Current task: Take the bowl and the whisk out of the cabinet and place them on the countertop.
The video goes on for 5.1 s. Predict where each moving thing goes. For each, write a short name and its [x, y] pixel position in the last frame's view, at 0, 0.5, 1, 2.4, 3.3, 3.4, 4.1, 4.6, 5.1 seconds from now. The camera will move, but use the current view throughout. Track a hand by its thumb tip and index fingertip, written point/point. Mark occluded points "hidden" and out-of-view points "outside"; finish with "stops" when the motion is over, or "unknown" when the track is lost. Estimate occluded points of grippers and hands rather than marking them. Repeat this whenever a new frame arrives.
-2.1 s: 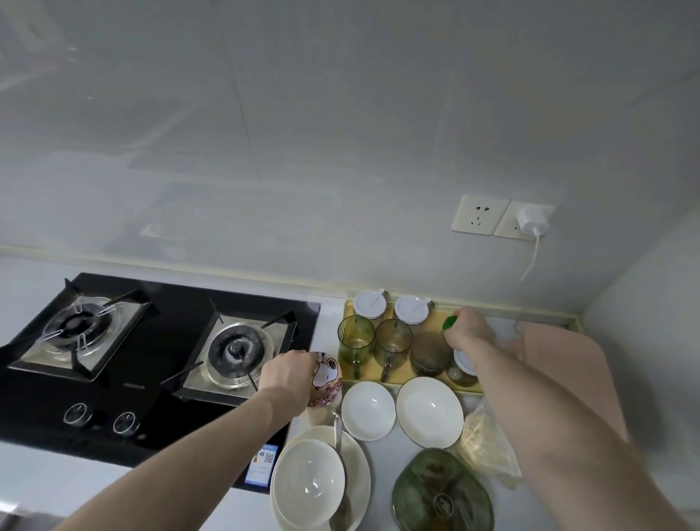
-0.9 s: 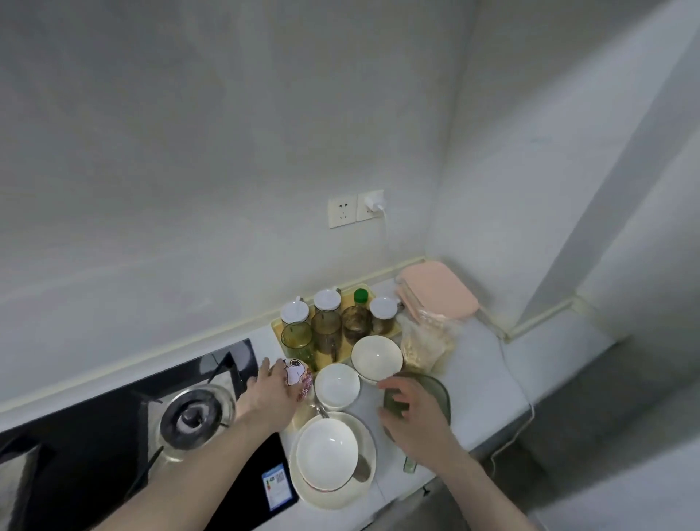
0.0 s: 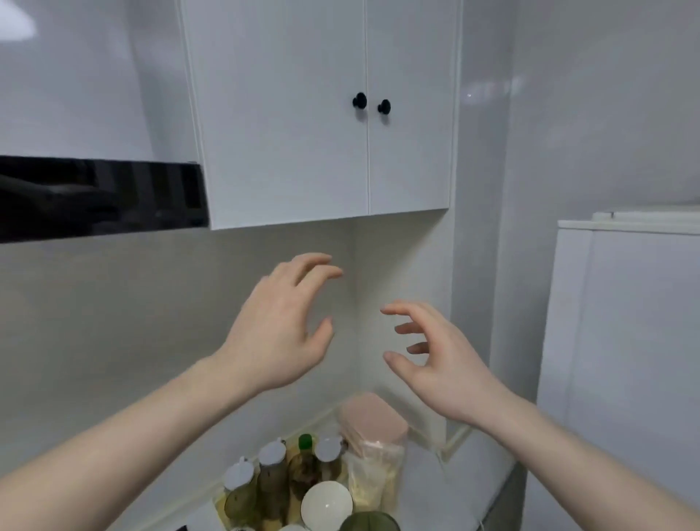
white cabinet door with black knob: [279, 104] [279, 104] [279, 104] outside outside stops
white floral bowl with dark rim: hidden hidden hidden hidden [402, 147] [370, 157] [266, 190] stops
wire whisk with orange handle: hidden hidden hidden hidden [308, 198] [308, 198] [308, 198] [293, 198] [297, 198]
left hand: [327, 320]/[337, 274] [349, 169]/[349, 126] [354, 141]/[357, 100] [452, 48]/[442, 30] [420, 64]/outside [397, 111]/[395, 61] [272, 182]/[254, 168] [266, 185]/[248, 176] [265, 185]/[247, 175]
right hand: [390, 351]/[383, 310] [424, 209]/[421, 164] [400, 170]/[406, 127] [419, 140]/[409, 131] [362, 207]/[351, 189] [357, 206]/[346, 192] [354, 212]/[339, 211] [281, 205]/[292, 194] [294, 200]/[289, 203]

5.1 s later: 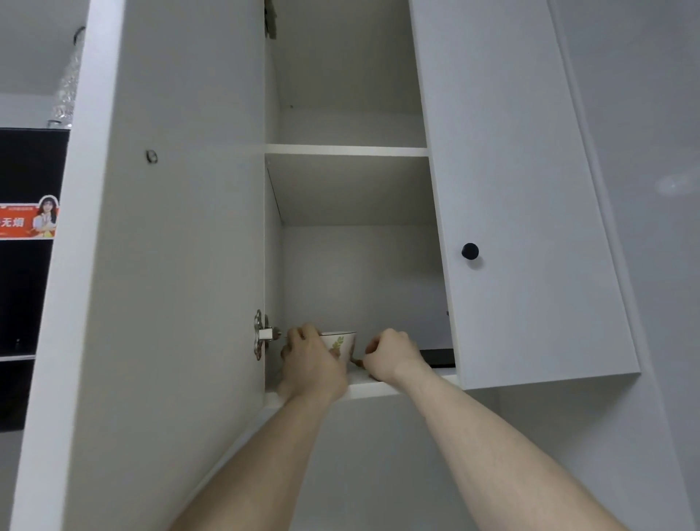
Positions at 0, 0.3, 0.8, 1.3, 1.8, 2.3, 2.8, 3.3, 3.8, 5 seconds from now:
white floral bowl with dark rim: [332, 348] [331, 349] [331, 337] [344, 311] [424, 283] [360, 385] hidden hidden hidden hidden
wire whisk with orange handle: [359, 363] [358, 363] [362, 331] [416, 291] [499, 291] [569, 377] hidden hidden hidden hidden
left hand: [332, 346]/[316, 336] [331, 347]/[315, 336] [330, 343]/[316, 333] [353, 333]/[339, 325] [428, 318]/[411, 300] unknown
right hand: [368, 360]/[366, 361] [363, 363]/[375, 364] [387, 351]/[383, 352] [444, 327]/[430, 318] [509, 364]/[495, 338] [590, 522]/[575, 462] unknown

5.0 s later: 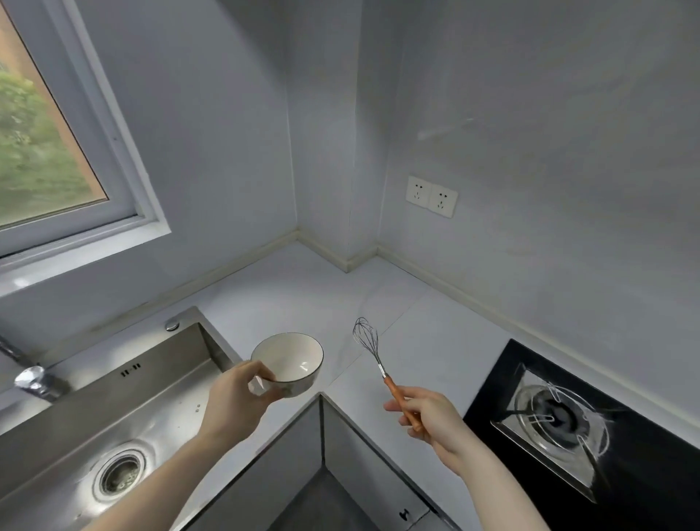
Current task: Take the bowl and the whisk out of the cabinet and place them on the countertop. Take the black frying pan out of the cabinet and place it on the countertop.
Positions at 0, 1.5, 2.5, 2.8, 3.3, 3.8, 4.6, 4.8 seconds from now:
white floral bowl with dark rim: [287, 365] [306, 270] [309, 271] [309, 271] hidden hidden hidden hidden
wire whisk with orange handle: [382, 370] [350, 299] [345, 298] [345, 298] [345, 298] hidden hidden hidden
left hand: [287, 392]/[271, 388] [304, 291]/[300, 287] [302, 298]/[313, 289] [353, 299]/[365, 287] [622, 430]/[669, 417] unknown
right hand: [404, 405]/[390, 392] [343, 317]/[340, 315] [349, 313]/[355, 301] [397, 314]/[404, 296] [699, 521]/outside unknown

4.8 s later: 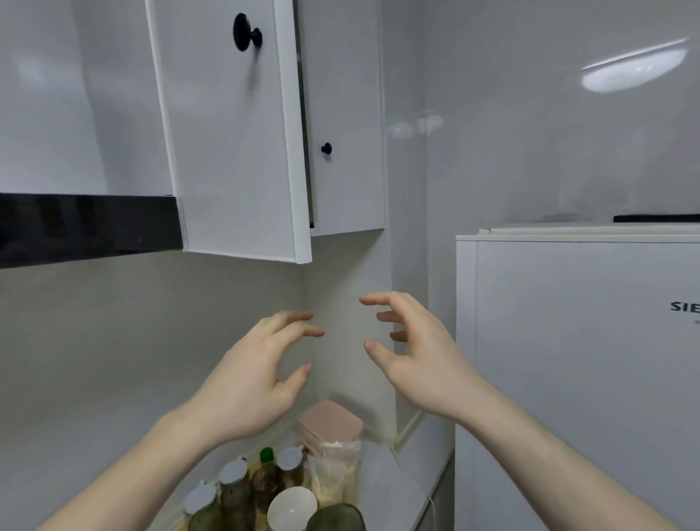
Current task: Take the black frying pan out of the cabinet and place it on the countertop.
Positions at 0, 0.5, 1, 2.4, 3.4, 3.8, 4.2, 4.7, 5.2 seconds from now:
black two-handled frying pan: hidden [288, 224] [288, 224] [276, 226] [275, 225] [279, 223] [284, 212] [287, 201] [275, 191]
left hand: [310, 362]/[325, 329] [326, 286]/[331, 261] [278, 225]/[274, 214] [241, 213]/[236, 215] [237, 215]/[227, 216] [243, 220]/[237, 218] [250, 206]/[248, 205] [248, 194]/[261, 193] [238, 186]/[246, 177]
right hand: [367, 338]/[360, 300] [363, 257]/[361, 234] [328, 221]/[329, 202] [314, 213]/[330, 183] [315, 216]/[330, 184] [314, 217]/[330, 184] [314, 214]/[330, 183] [320, 218]/[332, 181] [292, 184]/[287, 168]

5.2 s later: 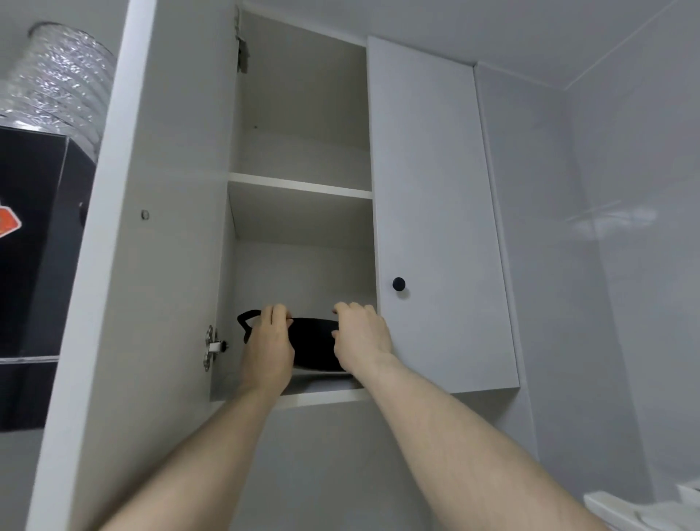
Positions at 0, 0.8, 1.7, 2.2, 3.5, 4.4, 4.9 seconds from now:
white cabinet door with black knob: [153, 235] [153, 235] [187, 126] [262, 149] [279, 205] [279, 205] hidden
black two-handled frying pan: [314, 343] [347, 281] [371, 161] [383, 62] [285, 238] hidden hidden
left hand: [281, 335]/[287, 326] [321, 344]/[347, 279] [96, 309]/[74, 187] [296, 383]/[304, 294] [223, 429]/[280, 365] unknown
right hand: [340, 331]/[338, 312] [364, 260]/[364, 265] [424, 210]/[412, 233] [475, 151]/[453, 117] [346, 307]/[313, 271] unknown

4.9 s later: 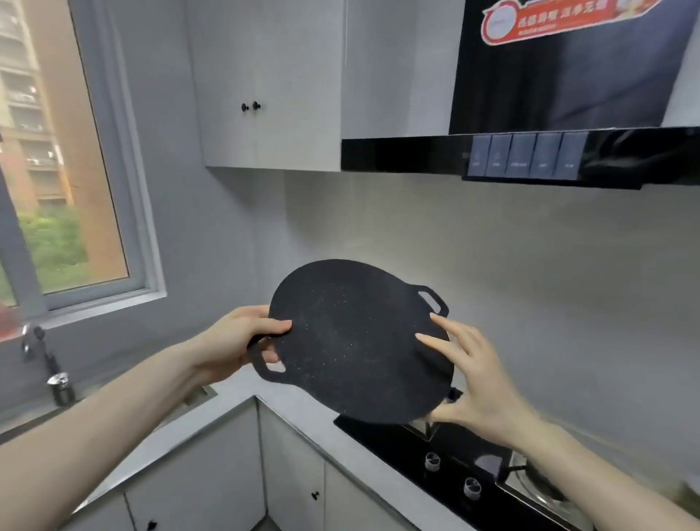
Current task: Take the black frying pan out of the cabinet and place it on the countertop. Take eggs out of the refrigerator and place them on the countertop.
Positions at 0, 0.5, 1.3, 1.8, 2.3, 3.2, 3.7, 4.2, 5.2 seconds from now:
black two-handled frying pan: [359, 340] [297, 395] [285, 369] [312, 359] [316, 357] [313, 346] stops
left hand: [295, 333]/[289, 337] [255, 377]/[258, 384] [228, 370]/[233, 370] [256, 359]/[259, 354] [263, 362]/[274, 356] [268, 352]/[284, 350] [268, 351]/[283, 346] [273, 349]/[283, 342] [316, 368]/[333, 358]
right hand: [420, 416]/[416, 338] [356, 406]/[366, 369] [307, 378]/[309, 373] [327, 367]/[336, 365] [329, 368]/[329, 364] [325, 358]/[336, 363] [319, 355]/[333, 357] [309, 354]/[317, 350] [334, 381]/[352, 368]

